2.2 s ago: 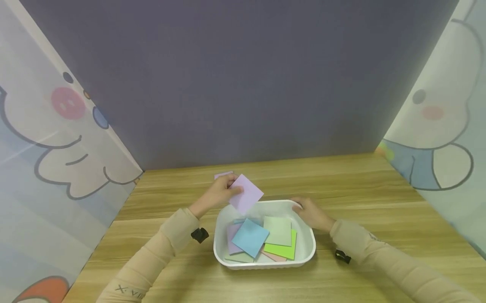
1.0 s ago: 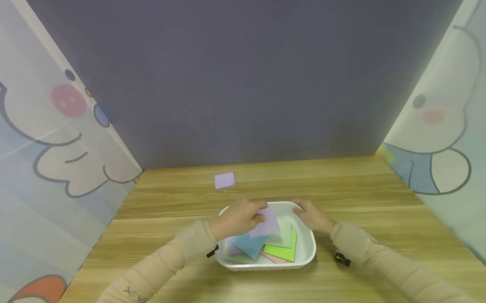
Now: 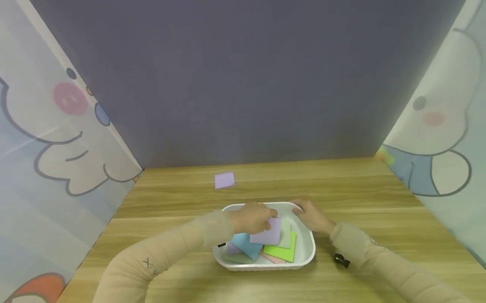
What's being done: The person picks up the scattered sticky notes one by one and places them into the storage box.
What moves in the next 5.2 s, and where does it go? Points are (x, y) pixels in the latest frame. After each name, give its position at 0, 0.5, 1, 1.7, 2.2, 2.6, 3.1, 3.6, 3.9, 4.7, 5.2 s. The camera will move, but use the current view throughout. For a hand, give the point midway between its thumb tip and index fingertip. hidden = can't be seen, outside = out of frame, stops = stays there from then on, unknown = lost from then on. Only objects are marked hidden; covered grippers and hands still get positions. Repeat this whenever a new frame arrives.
left hand: (273, 229) (274, 226) (272, 227) (271, 233) (270, 232) (271, 227) (270, 208) (246, 183) (238, 177) (223, 180) (222, 184)

